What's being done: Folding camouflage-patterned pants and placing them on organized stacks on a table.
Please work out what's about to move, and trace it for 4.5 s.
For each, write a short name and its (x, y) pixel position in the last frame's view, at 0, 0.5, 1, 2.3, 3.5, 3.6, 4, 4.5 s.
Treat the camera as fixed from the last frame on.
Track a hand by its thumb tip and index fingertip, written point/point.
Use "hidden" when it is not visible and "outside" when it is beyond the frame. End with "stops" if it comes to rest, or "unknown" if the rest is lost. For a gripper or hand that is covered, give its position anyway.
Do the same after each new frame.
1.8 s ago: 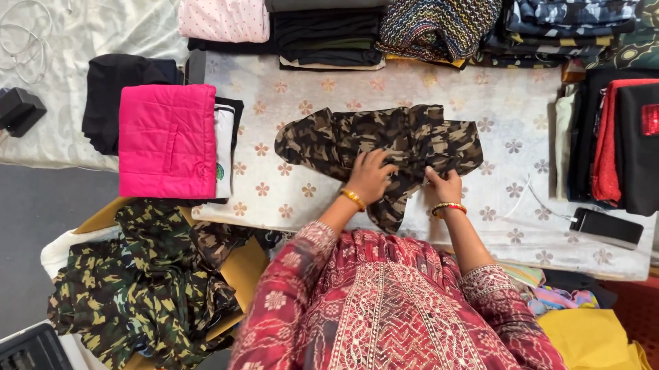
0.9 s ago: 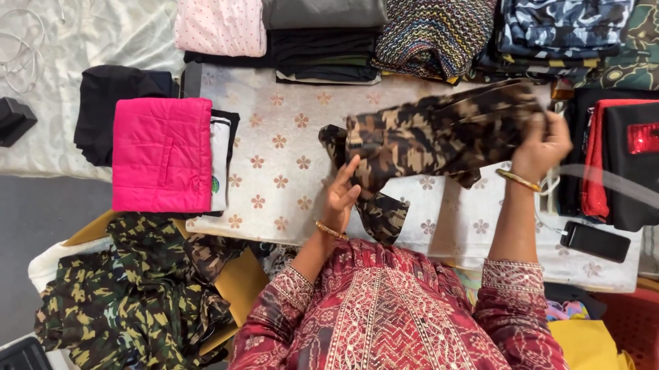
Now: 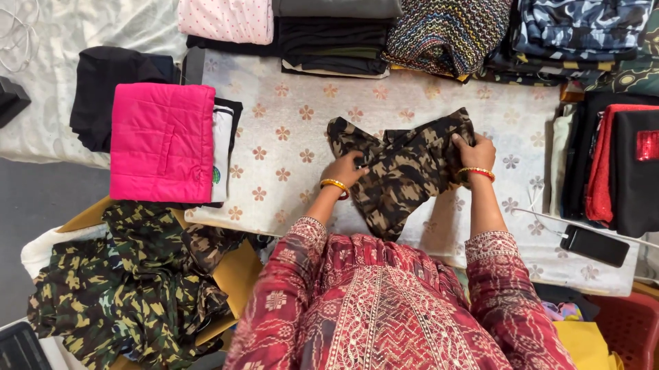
brown camouflage pants: (404, 170) (404, 167) (396, 164) (403, 143) (371, 134) (372, 132) (389, 126) (382, 127)
left hand: (366, 172)/(360, 153) (368, 173)/(377, 178) (369, 159)/(374, 157) (248, 158)/(251, 147) (252, 164)/(254, 165) (248, 153)/(251, 154) (230, 142)/(231, 134) (251, 176)/(247, 175)
right hand: (454, 136)/(465, 137) (386, 203)/(384, 193) (391, 197)/(398, 169) (581, 143)/(592, 146) (506, 136)/(505, 130) (516, 130)/(517, 124) (573, 133)/(573, 133) (480, 142)/(485, 137)

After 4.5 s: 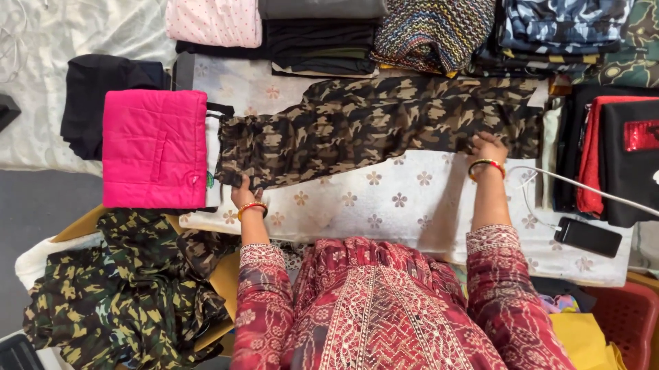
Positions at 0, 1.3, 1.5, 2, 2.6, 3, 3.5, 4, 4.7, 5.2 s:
brown camouflage pants: (376, 123) (366, 109) (369, 109) (365, 108) (381, 137) stops
right hand: (473, 136)/(478, 131) (445, 110)/(457, 93) (446, 99)/(455, 78) (456, 91)/(460, 81) (532, 157)/(534, 154) (519, 120)/(565, 110) (480, 159)/(511, 164) (459, 144)/(454, 151) (447, 150)/(435, 152) (465, 145)/(450, 147)

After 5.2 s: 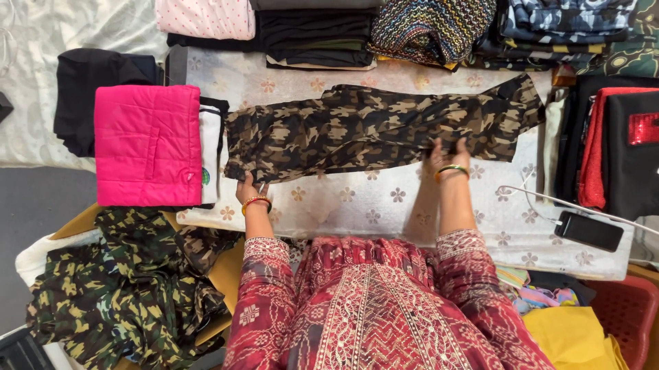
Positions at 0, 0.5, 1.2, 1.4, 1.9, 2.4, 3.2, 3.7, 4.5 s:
brown camouflage pants: (381, 127) (381, 109) (386, 146) (387, 147) (342, 145) (342, 144) (341, 145) stops
left hand: (247, 171)/(248, 171) (210, 113)/(215, 106) (242, 166)/(240, 167) (239, 174)/(226, 174) (329, 156)/(326, 151) (332, 175)/(337, 171) (324, 179)/(328, 173) (321, 173)/(319, 171) (317, 171)/(320, 155)
right hand: (464, 138)/(447, 141) (574, 92)/(561, 99) (537, 162)/(547, 161) (531, 155)/(546, 153) (375, 189)/(368, 179) (378, 191)/(369, 178) (371, 203)/(353, 185) (375, 209)/(359, 190) (378, 204)/(370, 190)

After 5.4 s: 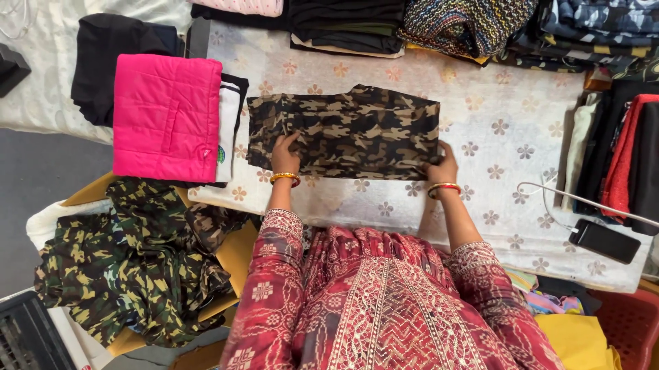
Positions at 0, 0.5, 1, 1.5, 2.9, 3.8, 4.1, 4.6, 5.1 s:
brown camouflage pants: (348, 135) (395, 135) (391, 137) (389, 135) (392, 132) (341, 127) (340, 127) (379, 94) (390, 126)
left hand: (294, 153)/(299, 133) (345, 154)/(349, 130) (318, 152)/(322, 128) (356, 156)/(358, 139) (356, 157)/(351, 126) (309, 139)/(301, 134) (310, 139)/(287, 129) (376, 130)/(378, 96) (378, 176)/(381, 153)
right hand: (421, 162)/(437, 141) (467, 167)/(484, 144) (389, 190)/(397, 166) (350, 189)/(350, 163) (451, 156)/(472, 142) (346, 178)/(348, 143) (348, 177)/(349, 146) (410, 152)/(422, 130) (430, 160)/(440, 148)

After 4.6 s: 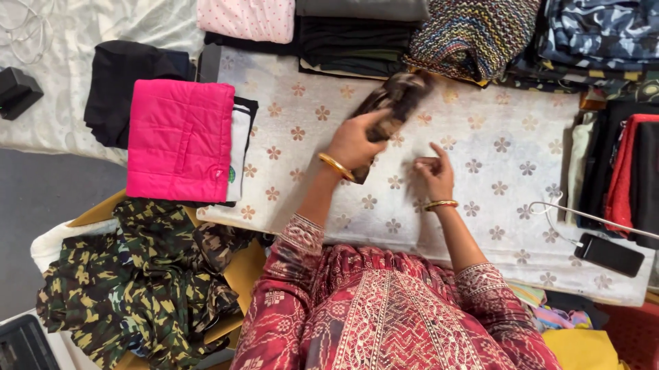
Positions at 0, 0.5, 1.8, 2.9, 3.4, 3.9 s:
brown camouflage pants: (389, 111) (405, 140) (406, 146) outside outside outside
left hand: (386, 145)/(388, 113) (387, 189)/(390, 167) (381, 173)/(362, 159) (595, 78)/(574, 29) outside (589, 33)/outside
right hand: (419, 165)/(430, 144) (437, 173)/(448, 161) (423, 175)/(432, 167) outside outside outside

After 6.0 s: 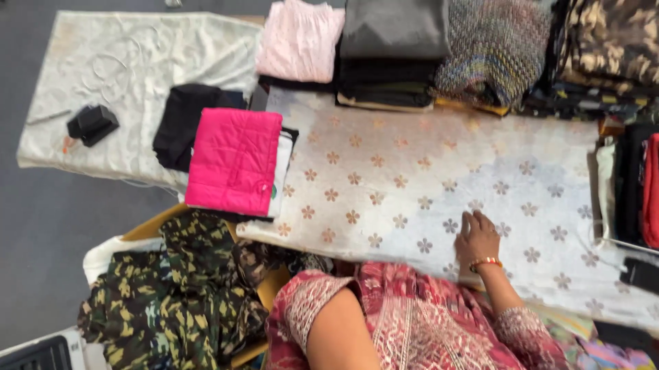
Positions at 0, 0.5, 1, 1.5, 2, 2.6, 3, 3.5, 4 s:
green camouflage pants: hidden hidden hidden (180, 302) (180, 302) (180, 302) (233, 299) (401, 291) (584, 186)
right hand: (459, 235)/(466, 212) (467, 232)/(471, 211) (465, 236)/(467, 216) (458, 237)/(462, 217) (455, 235)/(462, 217) (460, 233)/(465, 218) (467, 231)/(467, 220) (457, 241)/(455, 219) (476, 221)/(473, 212)

